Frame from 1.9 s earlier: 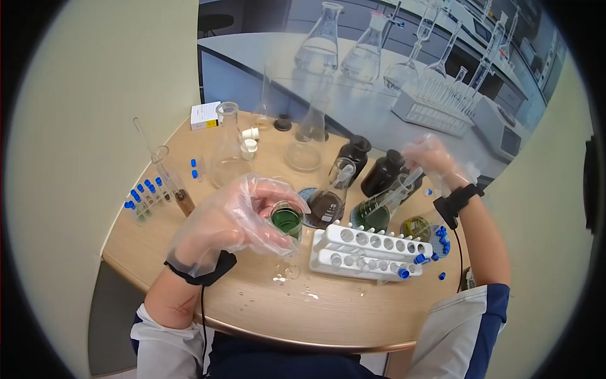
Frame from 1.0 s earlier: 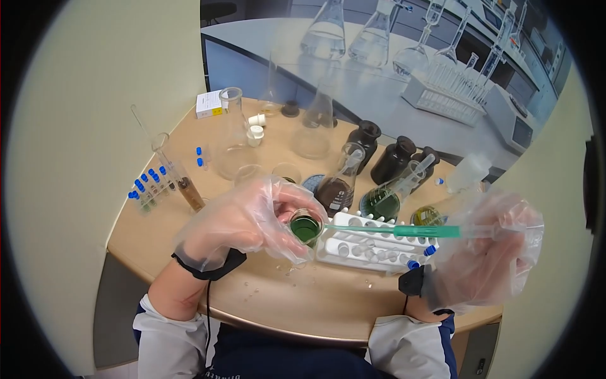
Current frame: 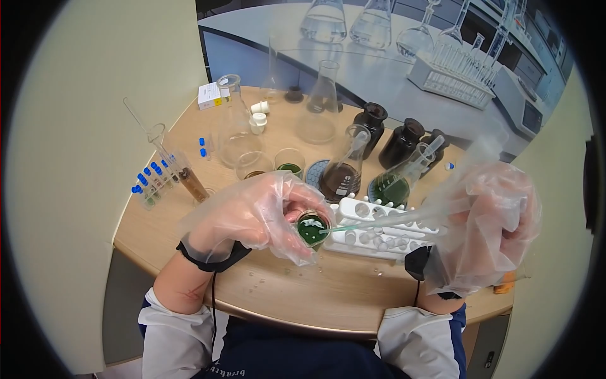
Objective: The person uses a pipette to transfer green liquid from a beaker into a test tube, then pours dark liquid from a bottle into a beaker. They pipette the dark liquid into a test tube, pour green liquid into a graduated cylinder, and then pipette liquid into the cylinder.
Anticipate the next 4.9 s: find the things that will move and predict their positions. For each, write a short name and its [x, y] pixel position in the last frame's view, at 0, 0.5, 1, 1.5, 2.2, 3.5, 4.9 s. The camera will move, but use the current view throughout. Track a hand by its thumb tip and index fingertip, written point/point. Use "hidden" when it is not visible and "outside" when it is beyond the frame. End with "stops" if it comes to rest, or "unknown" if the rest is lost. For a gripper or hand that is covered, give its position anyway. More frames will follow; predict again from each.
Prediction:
small glass beaker of dark green liquid: [312, 229] [313, 231] [327, 249] [320, 249] [311, 249] [301, 235] [259, 201]
clear plastic pipette: [407, 218] [393, 215] [391, 179] [386, 166] [393, 165] [367, 199] [412, 162]
left hand: [282, 253]/[322, 221] [276, 253]/[320, 221] [304, 276]/[333, 228] [298, 264]/[323, 220] [292, 265]/[312, 219] [289, 251]/[312, 212] [258, 230]/[266, 177]
right hand: [475, 181]/[480, 161] [457, 198]/[450, 184] [418, 202]/[420, 190] [426, 197]/[425, 189] [412, 190]/[411, 184] [385, 167]/[385, 168] [493, 178]/[482, 181]

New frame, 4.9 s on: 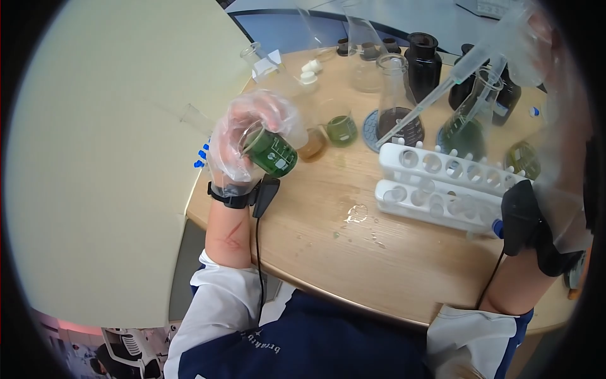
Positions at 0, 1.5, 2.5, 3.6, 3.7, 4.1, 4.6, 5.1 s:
small glass beaker of dark green liquid: [270, 152] [270, 184] [197, 194] [203, 183] stops
clear plastic pipette: [454, 78] [480, 86] hidden hidden hidden hidden [498, 100] [507, 88]
left hand: [247, 178]/[273, 125] [253, 228]/[283, 167] [191, 202]/[192, 186] [187, 186]/[183, 173] [183, 187]/[182, 178] [183, 183]/[181, 177] stops

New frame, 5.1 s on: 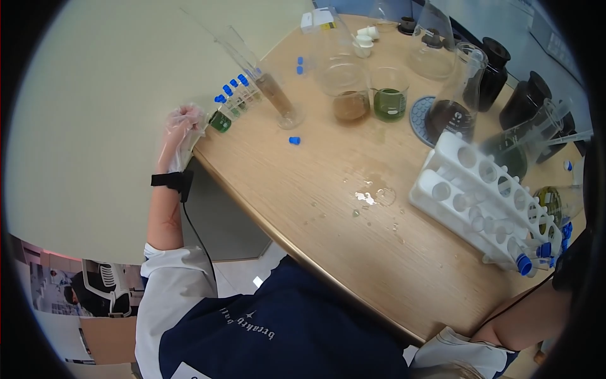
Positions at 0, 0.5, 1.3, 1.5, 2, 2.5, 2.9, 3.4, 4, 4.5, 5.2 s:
small glass beaker of dark green liquid: [220, 120] [220, 120] [220, 120] [221, 123] [229, 132] [320, 106] [398, 46] [450, 55] [464, 41] [469, 57] [370, 83]
clear plastic pipette: [570, 138] [574, 132] hidden hidden hidden [552, 117] hidden hidden hidden hidden hidden
conical flask of green liquid: [511, 150] [511, 150] [511, 150] [511, 150] [511, 150] [511, 150] [512, 154] [534, 122] [537, 104] [545, 93] [531, 137]
left hand: [195, 115]/[197, 110] [192, 120]/[197, 110] [204, 110]/[206, 107] [219, 116]/[214, 109] [225, 133]/[222, 118] [295, 114]/[311, 68] [373, 33]/[395, 1] [436, 27]/[463, 14] [457, 10]/[486, 15] [461, 21]/[493, 26] [356, 76]/[376, 47]

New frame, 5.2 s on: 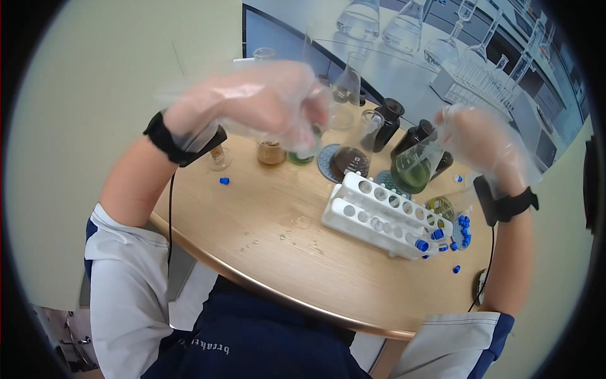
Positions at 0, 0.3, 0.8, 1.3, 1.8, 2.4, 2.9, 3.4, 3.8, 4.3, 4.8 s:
small glass beaker of dark green liquid: [305, 145] [277, 171] [284, 173] [275, 179] [276, 206] stops
clear plastic pipette: hidden hidden hidden hidden hidden hidden hidden hidden hidden [458, 106] [477, 176]
conical flask of green liquid: [415, 166] [405, 175] stops
left hand: [300, 143]/[313, 122] [273, 185]/[280, 161] [280, 187]/[283, 168] [271, 192]/[274, 173] [271, 218]/[276, 199] stops
right hand: [454, 138]/[446, 125] [437, 155]/[435, 147] [433, 144]/[435, 134] [419, 108]/[425, 103] [421, 28]/[416, 23] [402, 69]/[410, 76] [459, 57]/[468, 76] [431, 101]/[432, 124] [431, 99]/[433, 120] [480, 79]/[480, 94] [541, 164]/[538, 163]

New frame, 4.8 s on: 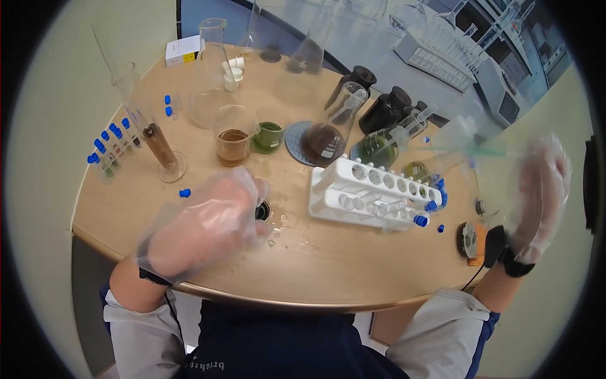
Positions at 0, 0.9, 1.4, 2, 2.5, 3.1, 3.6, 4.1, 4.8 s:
small glass beaker of dark green liquid: [261, 210] [262, 210] [262, 210] [259, 208] [261, 212] [367, 198] [430, 189] [434, 188] [435, 180]
clear plastic pipette: [478, 152] [429, 190] [435, 188] hidden hidden hidden hidden hidden hidden
clear test tube: [347, 203] [347, 203] [347, 203] [347, 203] [359, 205] [427, 185] [476, 215] [474, 201] [468, 183]
left hand: [258, 231]/[254, 203] [262, 229]/[255, 201] [259, 229]/[258, 202] [253, 227]/[263, 202] [249, 234]/[267, 201] [355, 236]/[375, 161] [426, 198]/[445, 168] [455, 185]/[444, 156] [461, 174]/[448, 143]
right hand: [542, 145]/[535, 142] [492, 172]/[500, 168] [512, 172]/[511, 173] [481, 215]/[481, 208] [381, 205]/[391, 191] [462, 182]/[464, 168] [517, 190]/[508, 179] [517, 178]/[509, 171] [509, 164]/[500, 154]

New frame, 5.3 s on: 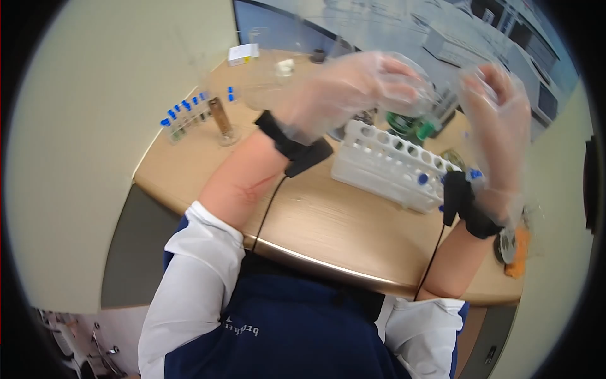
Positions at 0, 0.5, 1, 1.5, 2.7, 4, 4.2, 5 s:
small glass beaker of dark green liquid: [407, 117] [404, 120] [402, 122] [403, 124] [399, 122] [340, 147] [341, 155] [338, 161]
clear test tube: [440, 115] [434, 110] [436, 109] [438, 110] [432, 115] [399, 132] [393, 132] [367, 134]
left hand: [419, 99]/[420, 90] [415, 104]/[419, 91] [407, 108]/[417, 92] [407, 109]/[417, 96] [411, 114]/[415, 93] [336, 169]/[355, 133] [333, 174]/[356, 136] [331, 171]/[347, 126]
right hand: [469, 83]/[475, 83] [467, 80]/[468, 87] [471, 81]/[473, 82] [466, 83]/[467, 83] [462, 84]/[466, 88] [387, 128]/[373, 106] [378, 140]/[352, 119] [359, 156]/[342, 131]

